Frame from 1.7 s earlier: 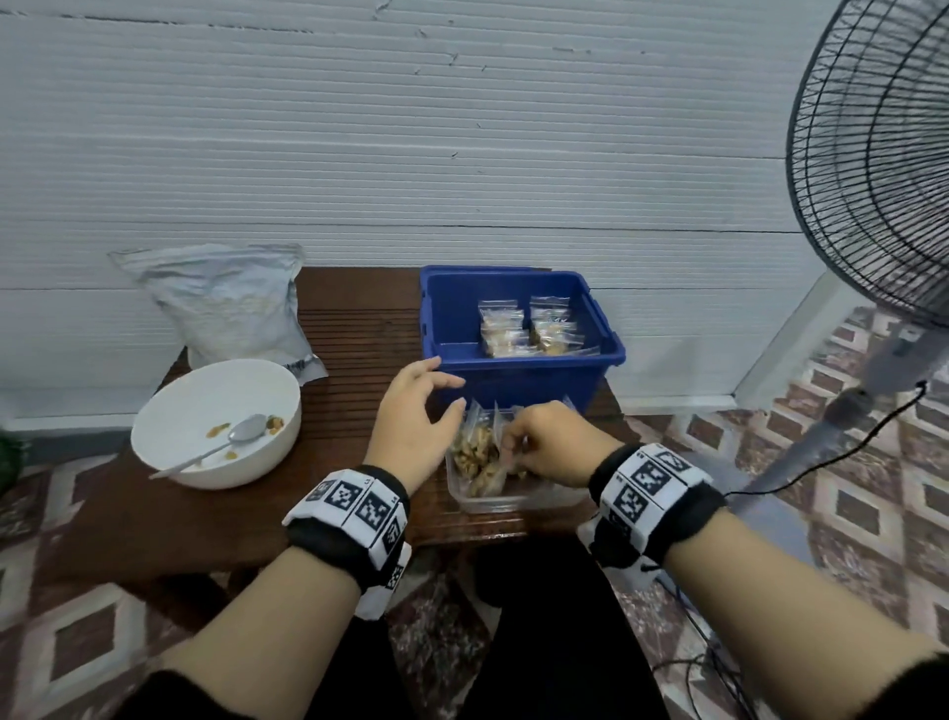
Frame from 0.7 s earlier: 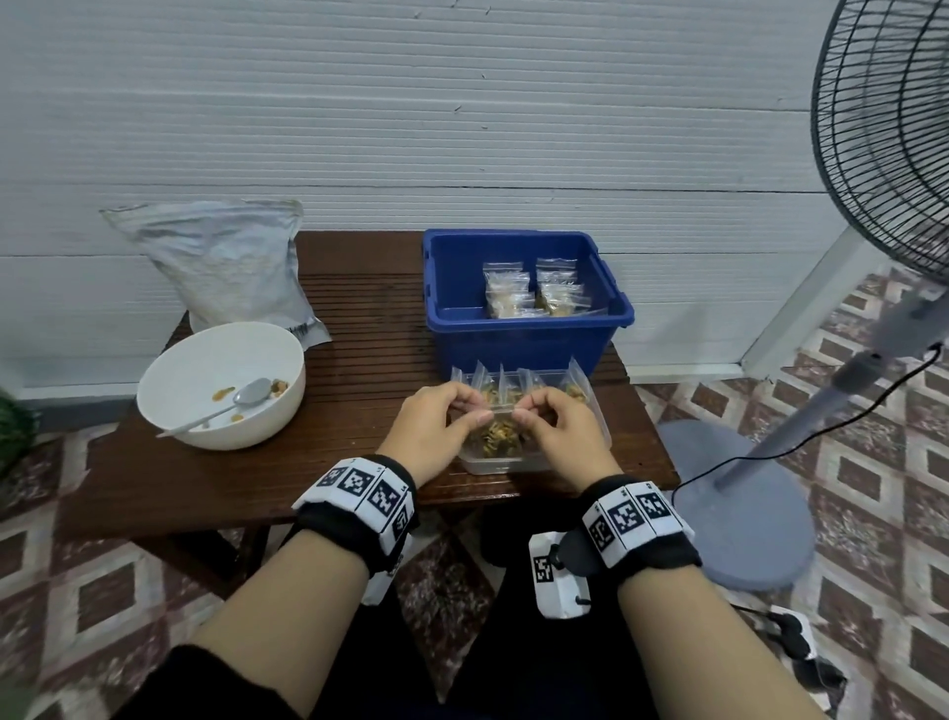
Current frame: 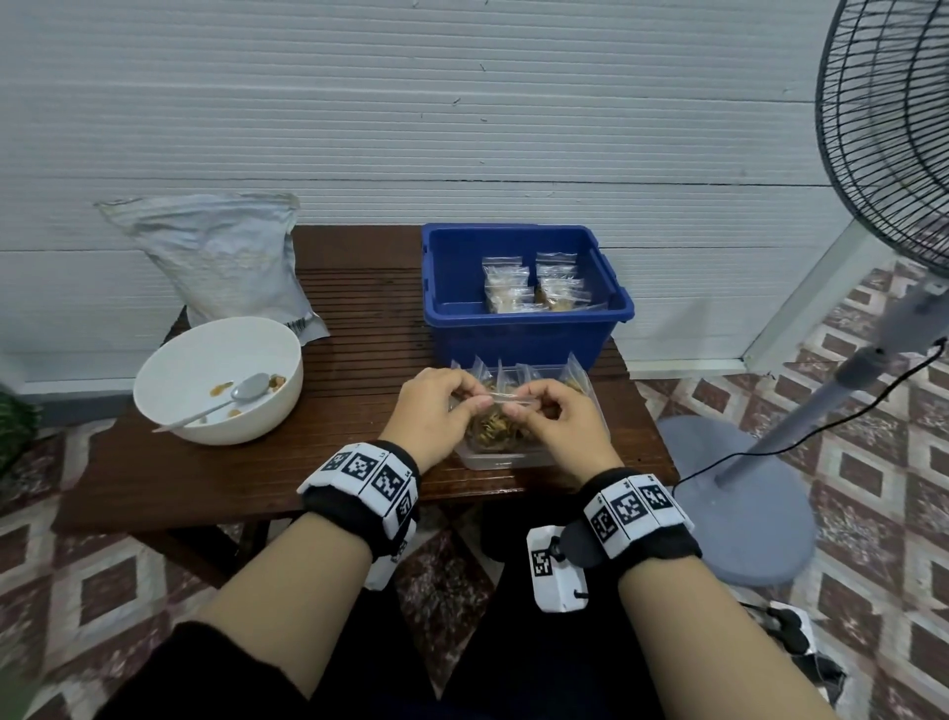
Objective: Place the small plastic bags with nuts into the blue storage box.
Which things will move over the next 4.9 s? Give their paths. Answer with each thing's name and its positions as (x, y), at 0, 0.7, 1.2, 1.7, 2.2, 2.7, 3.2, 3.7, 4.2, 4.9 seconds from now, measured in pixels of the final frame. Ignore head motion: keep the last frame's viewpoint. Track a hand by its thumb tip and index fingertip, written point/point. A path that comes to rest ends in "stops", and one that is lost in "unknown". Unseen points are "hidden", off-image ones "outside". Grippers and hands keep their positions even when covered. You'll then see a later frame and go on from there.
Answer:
small plastic bag of nuts: (492, 425) (492, 415) (494, 258) (459, 275) (453, 276) (447, 264) (451, 279) stops
small plastic bag of nuts: hidden hidden (466, 409) (466, 409) (466, 409) (466, 409) (466, 409) (463, 379) (462, 355) (458, 356)
left hand: (486, 403)/(486, 403) (479, 383)/(486, 386) (419, 270)/(425, 270) (430, 265)/(422, 251) (427, 267)/(421, 251) (420, 265)/(431, 288) (464, 373)/(447, 385) (456, 357)/(457, 363) (449, 334)/(444, 336) (445, 319)/(444, 327)
right hand: (502, 411)/(509, 404) (514, 401)/(506, 390) (503, 230)/(504, 236) (465, 256)/(464, 257) (468, 241)/(467, 243) (453, 247)/(466, 252) (464, 340)/(479, 346) (469, 353)/(465, 354) (466, 323)/(474, 322) (471, 324)/(459, 324)

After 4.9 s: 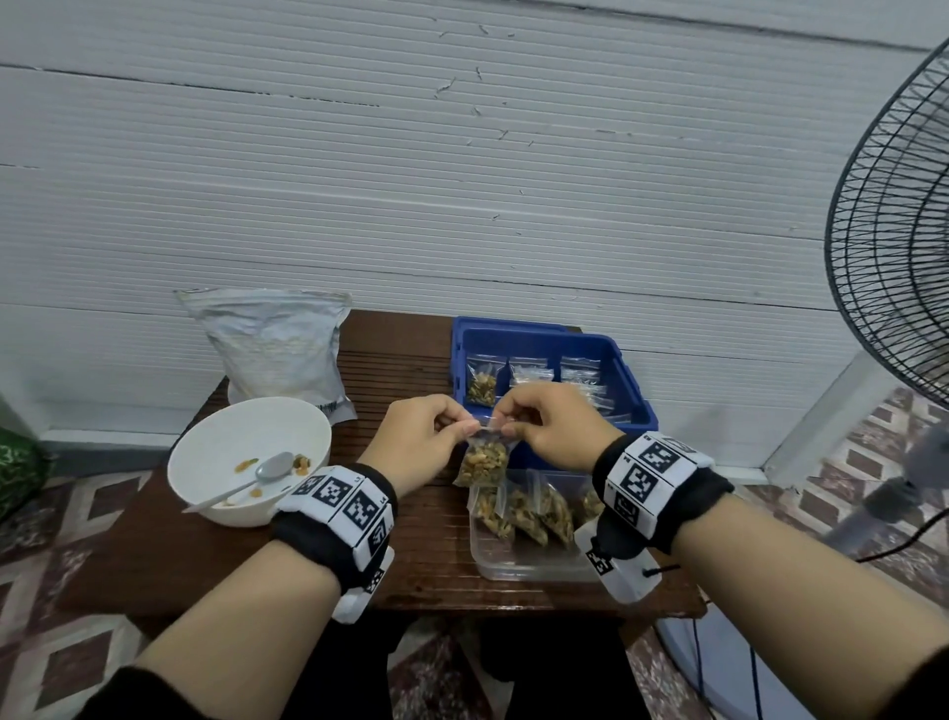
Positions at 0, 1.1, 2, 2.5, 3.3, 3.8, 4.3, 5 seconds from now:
small plastic bag of nuts: (483, 457) (490, 369) (481, 381) (487, 388) stops
small plastic bag of nuts: (590, 505) (590, 505) (590, 505) (590, 505) (581, 478) (515, 456) (511, 467) (509, 469)
left hand: (477, 424)/(475, 431) (458, 359)/(450, 361) (463, 369)/(451, 369) (483, 404)/(464, 387) (504, 432)/(473, 402) (507, 428)/(505, 444) (510, 438)/(510, 449) (504, 440)/(501, 451)
right hand: (500, 430)/(490, 429) (493, 343)/(493, 343) (487, 349)/(490, 346) (534, 400)/(554, 424) (583, 462)/(578, 460) (541, 450)/(529, 429) (521, 451)/(523, 421) (514, 449)/(518, 420)

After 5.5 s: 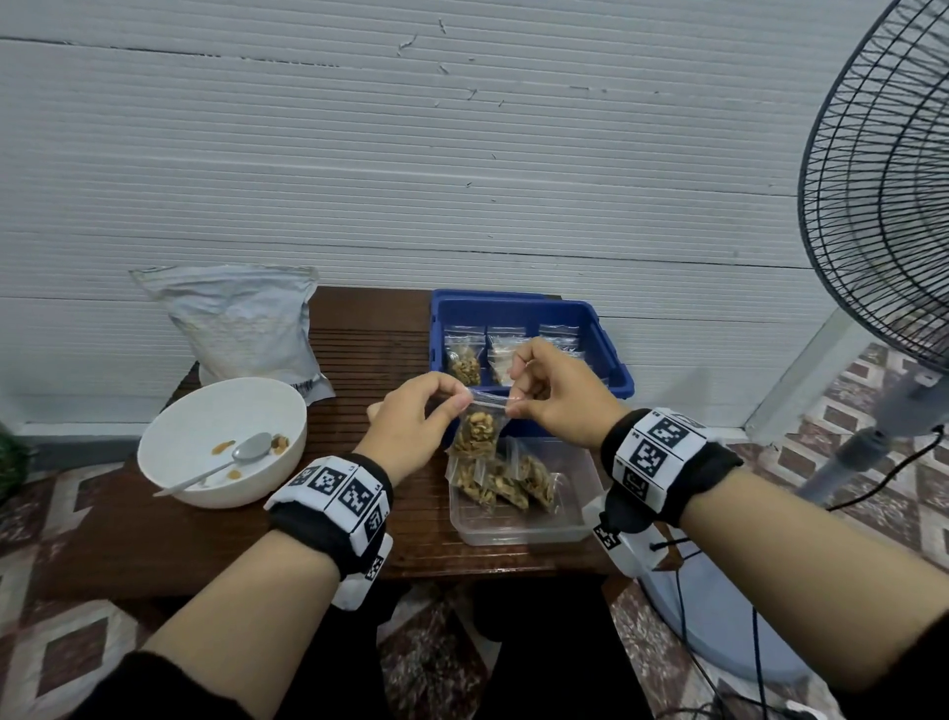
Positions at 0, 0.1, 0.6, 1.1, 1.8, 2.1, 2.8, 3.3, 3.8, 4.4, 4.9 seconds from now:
small plastic bag of nuts: (477, 428) (481, 426) (481, 429) (481, 429) (489, 409) (489, 339) (463, 372) stops
small plastic bag of nuts: (537, 482) (537, 482) (537, 482) (537, 482) (537, 482) (537, 482) (537, 482) (537, 482) (537, 482) (520, 468) (505, 455)
left hand: (472, 394)/(473, 406) (483, 399)/(483, 398) (477, 402)/(476, 410) (473, 404)/(470, 412) (457, 378)/(455, 385) (411, 352)/(415, 371) (445, 345)/(426, 342) (443, 338)/(426, 350) (450, 375)/(434, 380) (461, 429)/(448, 431) (494, 430)/(496, 431)
right hand: (505, 413)/(512, 384) (507, 412)/(511, 383) (492, 411)/(497, 412) (482, 415)/(489, 412) (493, 388)/(492, 389) (482, 311)/(490, 316) (465, 334)/(462, 340) (461, 332)/(465, 329) (476, 378)/(501, 399) (508, 469)/(528, 467) (518, 433)/(522, 442)

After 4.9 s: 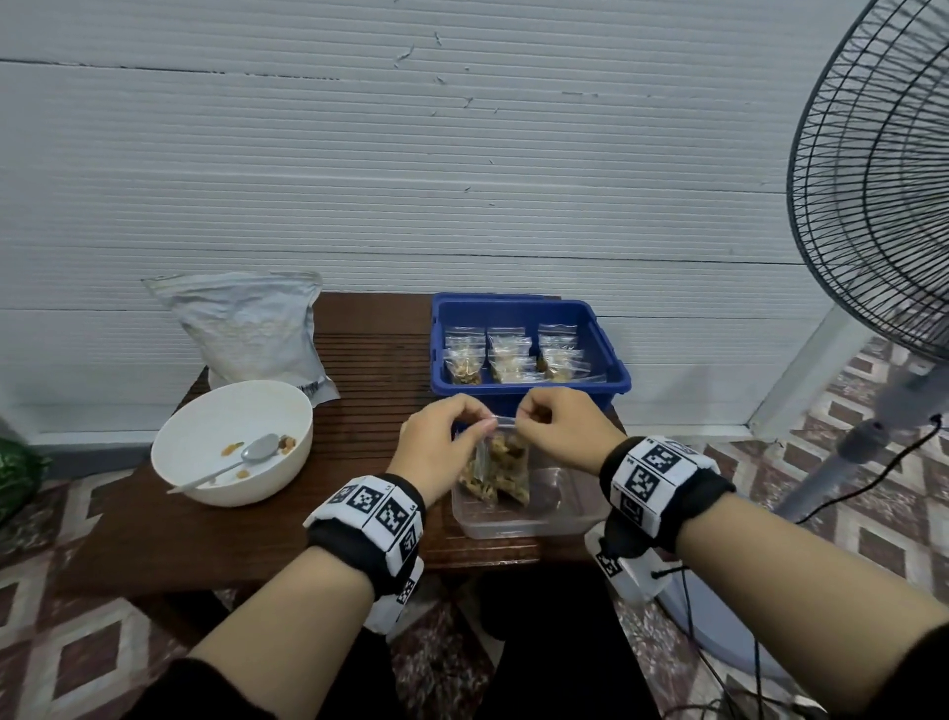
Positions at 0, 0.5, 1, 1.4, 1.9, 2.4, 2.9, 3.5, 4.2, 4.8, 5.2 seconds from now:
small plastic bag of nuts: (506, 450) (492, 447) (489, 448) (497, 447) (495, 408) (491, 331) (464, 378) (462, 379) (461, 366) stops
small plastic bag of nuts: (476, 481) (476, 481) (476, 481) (476, 481) (476, 481) (476, 481) (476, 481) (476, 481) (472, 474) (470, 433) (460, 424)
left hand: (493, 424)/(496, 425) (481, 417)/(480, 427) (490, 428)/(489, 430) (484, 424)/(485, 414) (454, 384)/(451, 376) (424, 345)/(421, 345) (435, 349)/(426, 338) (434, 347)/(424, 343) (453, 456)/(449, 463) (470, 418)/(453, 418) (455, 408)/(443, 411)
right hand: (517, 427)/(521, 435) (503, 432)/(511, 433) (509, 437)/(506, 423) (503, 431)/(509, 431) (501, 388)/(504, 390) (489, 311)/(494, 310) (464, 359)/(459, 356) (459, 346)/(462, 342) (465, 398)/(473, 405) (478, 405)/(481, 404) (477, 399)/(478, 396)

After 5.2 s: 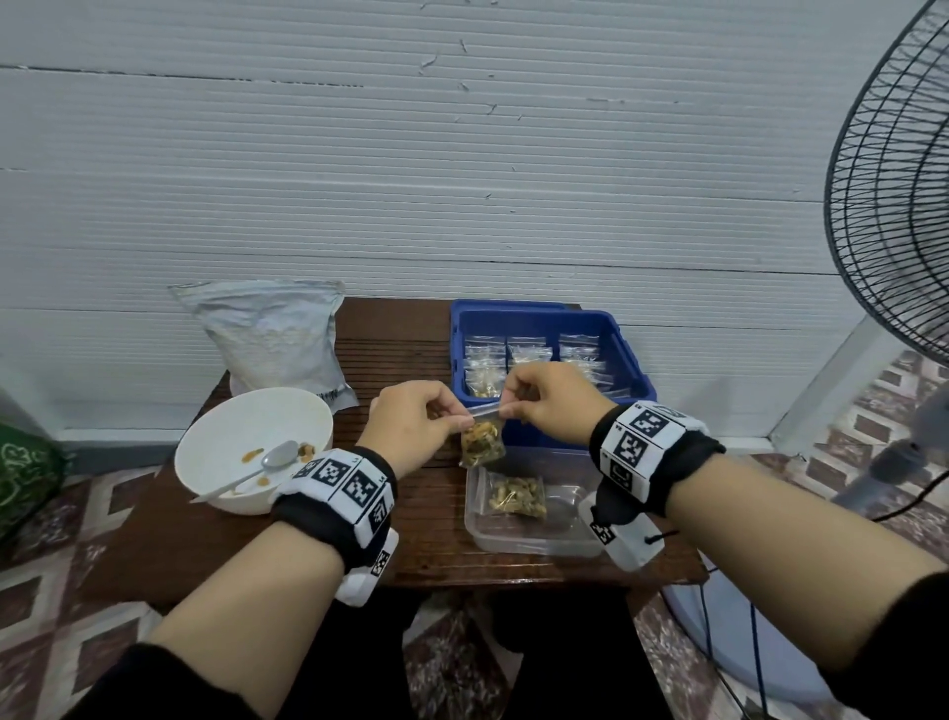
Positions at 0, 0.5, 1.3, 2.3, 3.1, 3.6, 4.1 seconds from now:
small plastic bag of nuts: (482, 438) (486, 438) (510, 375) (487, 394) (485, 381) stops
left hand: (478, 423)/(467, 426) (479, 415)/(474, 417) (448, 367)/(451, 392) (441, 361)/(449, 377) (458, 391)/(463, 402) (468, 418)/(459, 409) (479, 461)/(488, 441)
right hand: (500, 413)/(502, 412) (492, 416)/(497, 411) (515, 345)/(517, 350) (487, 380)/(488, 383) (503, 444)/(500, 444) (501, 505)/(507, 482) (518, 470)/(509, 469)

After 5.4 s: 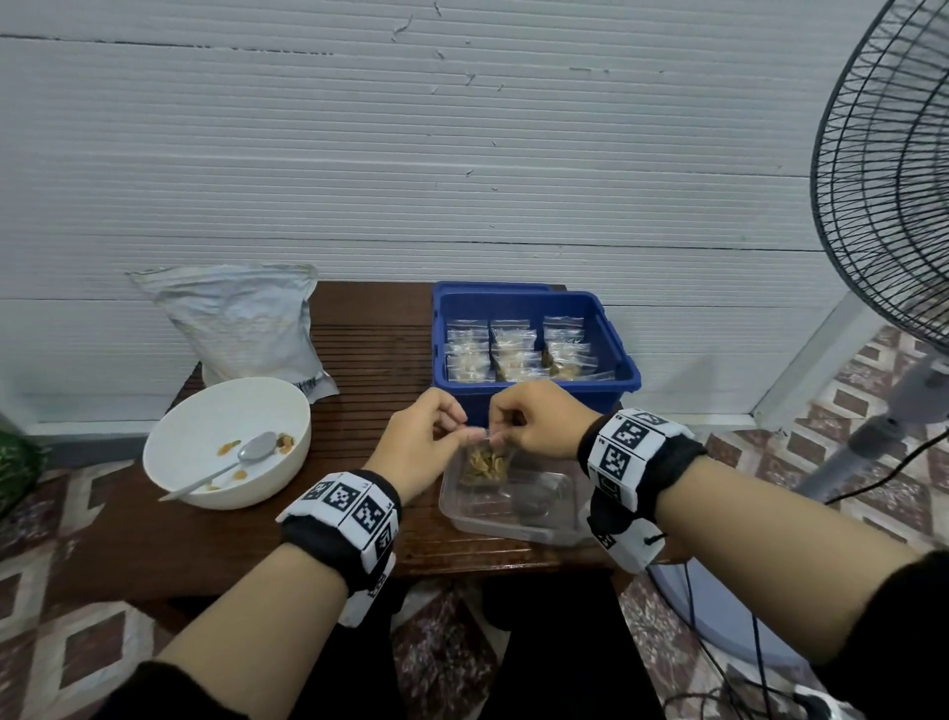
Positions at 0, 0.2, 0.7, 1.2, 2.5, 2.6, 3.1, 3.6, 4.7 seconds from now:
small plastic bag of nuts: (485, 462) (494, 424) (479, 368) (474, 396) (457, 422) (457, 422) (457, 422) (457, 422) hidden
blue box lid with handle: (494, 286) (494, 286) (494, 286) (494, 286) (494, 286) (494, 286) (503, 246) (519, 214) (527, 330)
left hand: (480, 432)/(462, 423) (438, 379)/(438, 405) (398, 365)/(416, 391) (397, 365)/(415, 390) (441, 261)/(440, 297) (445, 261)/(443, 302) (442, 231)/(438, 236) (444, 228)/(441, 202) (445, 349)/(437, 335)
right hand: (489, 445)/(495, 445) (493, 400)/(501, 399) (467, 333)/(472, 331) (470, 379)/(466, 385) (555, 276)/(558, 306) (554, 280)/(556, 310) (570, 252)/(567, 246) (603, 244)/(598, 213) (614, 340)/(602, 324)

